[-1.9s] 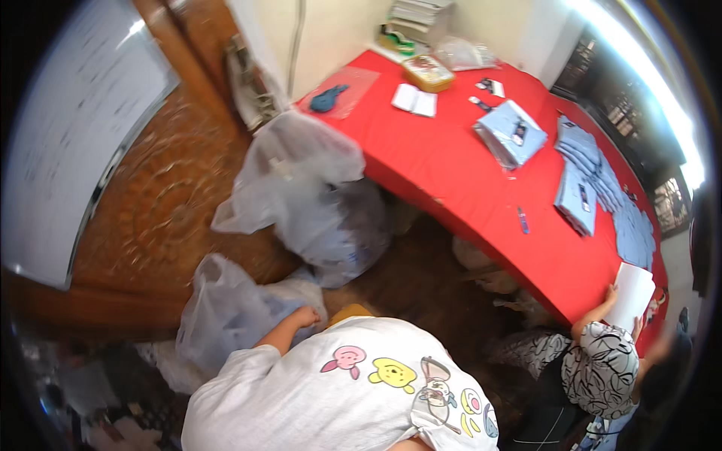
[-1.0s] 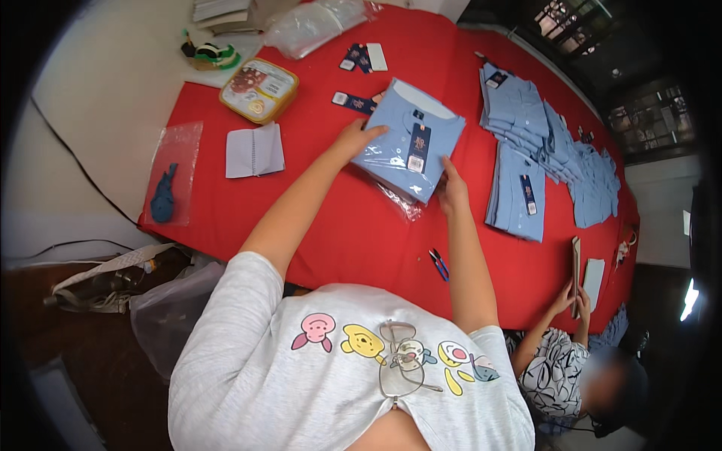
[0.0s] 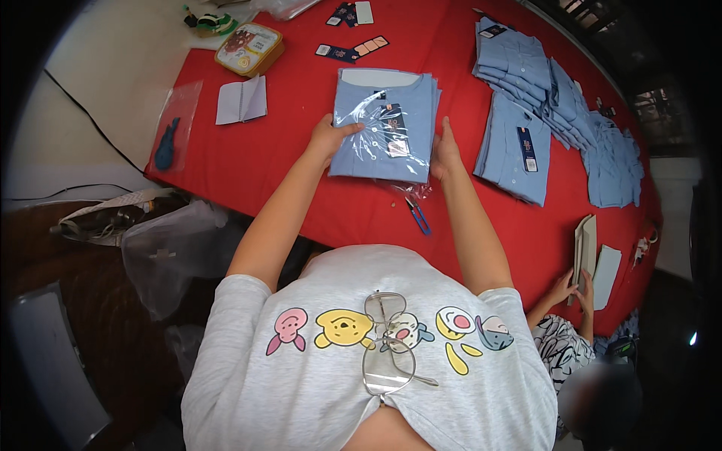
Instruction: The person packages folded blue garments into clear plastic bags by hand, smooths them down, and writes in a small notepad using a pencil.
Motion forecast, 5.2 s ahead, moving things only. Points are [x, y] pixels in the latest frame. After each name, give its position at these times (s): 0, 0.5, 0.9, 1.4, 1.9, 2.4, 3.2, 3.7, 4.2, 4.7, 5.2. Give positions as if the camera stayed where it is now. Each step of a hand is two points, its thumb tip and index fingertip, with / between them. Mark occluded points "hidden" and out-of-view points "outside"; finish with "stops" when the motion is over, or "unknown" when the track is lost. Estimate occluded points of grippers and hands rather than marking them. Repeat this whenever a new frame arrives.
stack of bagged blue shirts: [384, 124] [268, 171] [279, 161] [269, 166] stops
bagged blue shirt: [395, 180] [387, 128] [416, 112] [386, 146] [381, 141] [378, 138] [369, 146] [369, 152] [368, 152] [370, 153] [365, 147]
left hand: [362, 125]/[352, 120] [239, 179]/[234, 177] [275, 143]/[266, 134] [326, 128]/[331, 133] [408, 186]/[415, 149] [404, 168]/[401, 133] [390, 149]/[386, 122] [387, 151]/[384, 123] [385, 150]/[384, 123] [383, 149]/[380, 118] [380, 183]/[377, 143]
right hand: [438, 116]/[411, 125] [421, 128]/[413, 130] [426, 107]/[425, 101] [409, 188]/[393, 168] [440, 136]/[443, 132] [411, 138]/[412, 128] [394, 149]/[393, 126] unknown

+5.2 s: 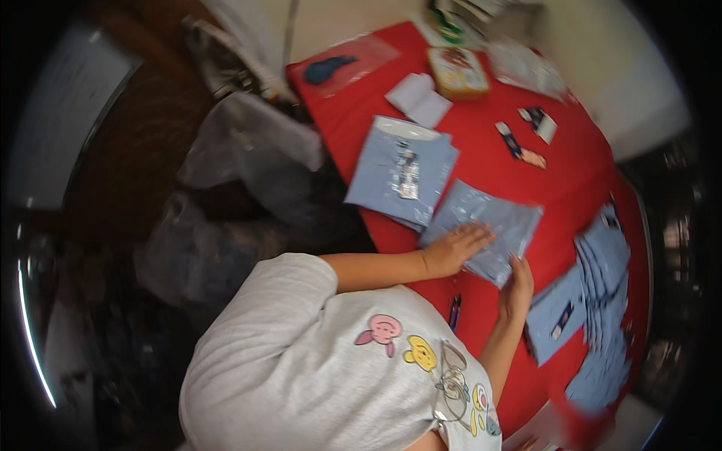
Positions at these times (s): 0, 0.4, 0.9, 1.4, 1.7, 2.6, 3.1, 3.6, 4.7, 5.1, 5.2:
stack of bagged blue shirts: [402, 171] [402, 171] [411, 184] [377, 203] [353, 152] [283, 182] hidden hidden hidden hidden hidden
bagged blue shirt: [483, 229] [431, 168] [414, 176] [399, 203] [384, 159] [286, 176] hidden hidden hidden hidden hidden
large translucent plastic sack: [269, 163] [269, 163] [269, 163] [269, 163] [256, 157] [223, 181] [218, 160] [203, 167] [245, 165] [233, 159] [233, 159]
left hand: [463, 259]/[491, 233] [422, 159]/[423, 151] [394, 177]/[387, 166] [357, 188]/[362, 169] [239, 125]/[236, 109] [209, 225]/[217, 222] [182, 190]/[183, 189] [178, 192]/[178, 190] [292, 137]/[293, 130] [385, 163]/[385, 155] [386, 158]/[385, 150]
right hand: [515, 258]/[510, 251] [476, 310]/[477, 296] [450, 179]/[441, 183] [429, 234]/[418, 219] [394, 198]/[395, 178] [293, 180]/[298, 181] [318, 183]/[320, 173] [262, 136]/[268, 131] [409, 296]/[415, 291] [507, 319]/[562, 314] [517, 333]/[575, 338]

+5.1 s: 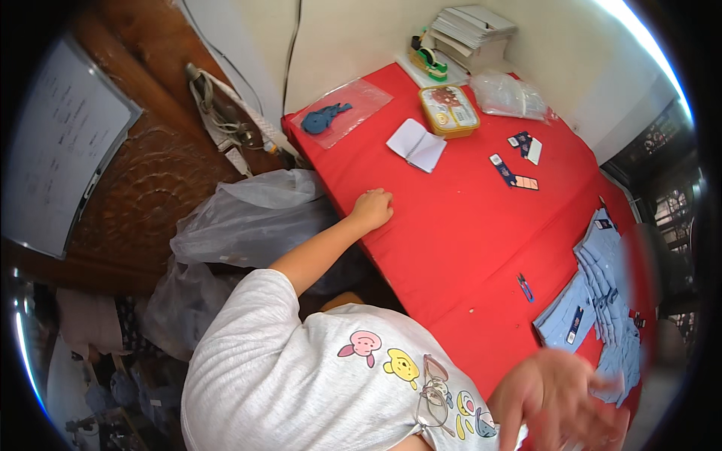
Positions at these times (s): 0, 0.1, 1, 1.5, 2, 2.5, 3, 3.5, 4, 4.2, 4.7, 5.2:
clear plastic bag: [342, 113] [342, 113] [357, 54] [515, 315] [528, 378] [455, 389] [439, 399] [411, 390] [421, 359] [446, 378] [450, 420] [455, 434]
folded blue shirt with tag: [566, 319] [566, 319] [566, 319] [566, 319] [569, 318] [486, 337] [470, 336] stops
blue thread snips: [526, 288] [526, 288] [526, 288] [526, 288] [526, 288] [526, 288] [526, 288] [508, 237] [442, 188] stops
left hand: [387, 209]/[385, 202] [386, 205]/[385, 197] [369, 61]/[368, 59] [472, 317]/[480, 316] [540, 315]/[536, 311] [440, 325]/[439, 320] [471, 288]/[482, 290] [501, 237]/[498, 235] [441, 302]/[463, 275] [429, 367]/[438, 361] [463, 377]/[450, 382] [468, 407]/[462, 410]
right hand: [539, 330]/[582, 314] [550, 339]/[597, 328] [450, 283]/[471, 274] [514, 348]/[515, 335] [558, 355]/[548, 368] [454, 378]/[449, 385] [441, 410]/[438, 408] [405, 404]/[406, 401] [427, 379]/[424, 374] [469, 390]/[461, 386] [467, 432]/[476, 428] [455, 422]/[473, 420]

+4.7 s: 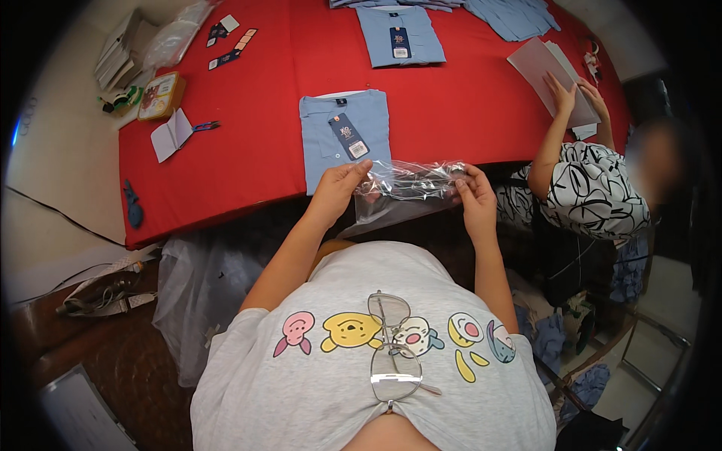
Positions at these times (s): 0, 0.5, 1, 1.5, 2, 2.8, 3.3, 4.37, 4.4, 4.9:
clear plastic bag: [406, 194] [408, 190] [409, 200] [419, 206] [401, 190] [394, 216] [403, 216] [410, 212] [414, 212] [436, 194]
left hand: [368, 161]/[377, 178] [406, 167]/[418, 175] [407, 199]/[415, 190] [390, 208]/[398, 201] [382, 215]/[382, 184] [375, 228]/[375, 199] [361, 241]/[360, 205] [317, 115]/[319, 106] [324, 123]/[327, 112] [420, 195]/[420, 189]
right hand: [459, 180]/[460, 168] [424, 189]/[428, 166] [424, 185]/[426, 183] [449, 167]/[442, 167] [428, 186]/[427, 186] [436, 194]/[435, 196] [464, 199]/[463, 201] [469, 230]/[469, 229] [475, 229]/[474, 228] [410, 226]/[408, 215]

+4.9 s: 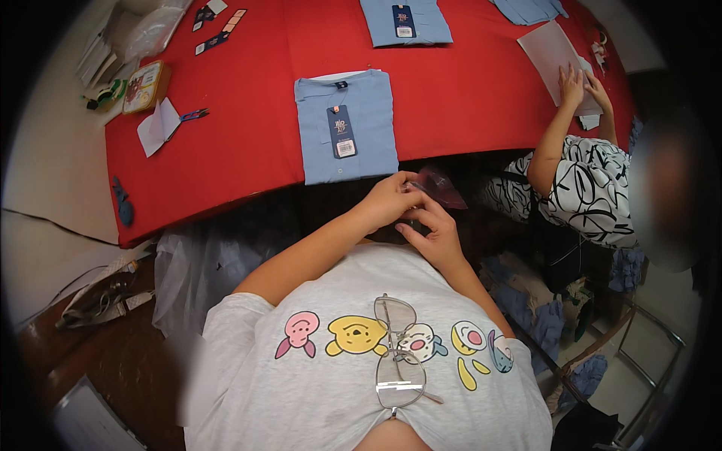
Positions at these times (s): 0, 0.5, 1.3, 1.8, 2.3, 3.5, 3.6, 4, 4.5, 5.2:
clear plastic bag: [434, 192] [399, 205] [374, 194] [337, 195] [340, 190] [337, 186] [339, 185] [340, 183] [338, 182] [334, 185]
folded blue shirt with tag: [346, 126] [346, 126] [346, 126] [346, 126] [346, 126] [339, 132] [337, 133] [338, 146] [337, 144] [331, 144]
left hand: [418, 193]/[417, 184] [378, 213]/[383, 208] [344, 197]/[350, 201] [287, 189]/[288, 187] [303, 189]/[299, 178] [318, 126]/[312, 109] [336, 109]/[331, 88] [350, 116]/[349, 95] [314, 197]/[308, 178] [307, 166]/[305, 158]
right hand: [407, 225]/[405, 215] [414, 203]/[405, 186] [403, 176]/[405, 175] [365, 164]/[367, 160] [368, 158]/[370, 155] [366, 148]/[369, 145] [365, 150]/[368, 147] [365, 142]/[367, 138] [371, 146]/[372, 144] [337, 111]/[342, 86]

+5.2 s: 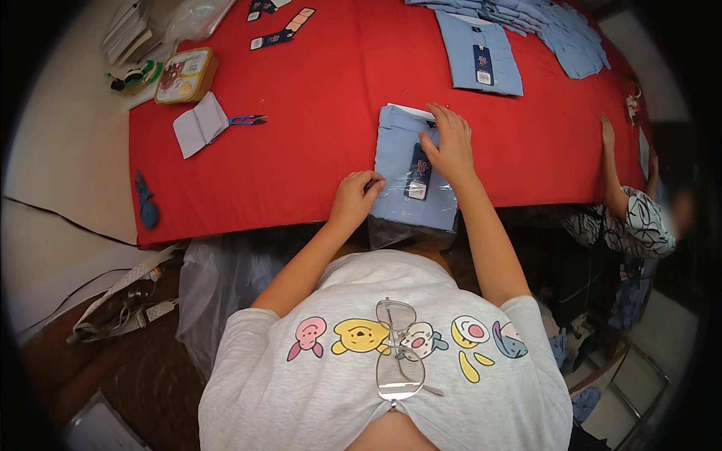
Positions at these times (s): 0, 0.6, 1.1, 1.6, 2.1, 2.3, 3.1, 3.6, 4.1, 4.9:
clear plastic bag: [413, 212] [404, 200] [411, 196] [412, 196] [409, 203] [411, 194] [415, 187] [415, 168] outside [377, 95]
folded blue shirt with tag: [415, 168] [405, 181] [407, 185] [409, 184] [408, 184] [410, 182] [412, 183] [409, 183] [412, 25] [374, 78]
left hand: [384, 187]/[380, 178] [390, 154]/[382, 152] [389, 151]/[380, 150] [396, 171]/[395, 164] [395, 180]/[401, 181] [393, 166]/[396, 167] [392, 126]/[390, 131] [386, 92]/[385, 104] outside [379, 87]/[380, 64]
right hand: [424, 132]/[432, 107] [438, 167]/[444, 156] [452, 169]/[458, 164] [430, 144]/[430, 138] [425, 148]/[428, 152] [429, 129]/[431, 138] [450, 151]/[455, 150] [452, 110]/[453, 113] [530, 14]/outside [379, 99]/[386, 68]

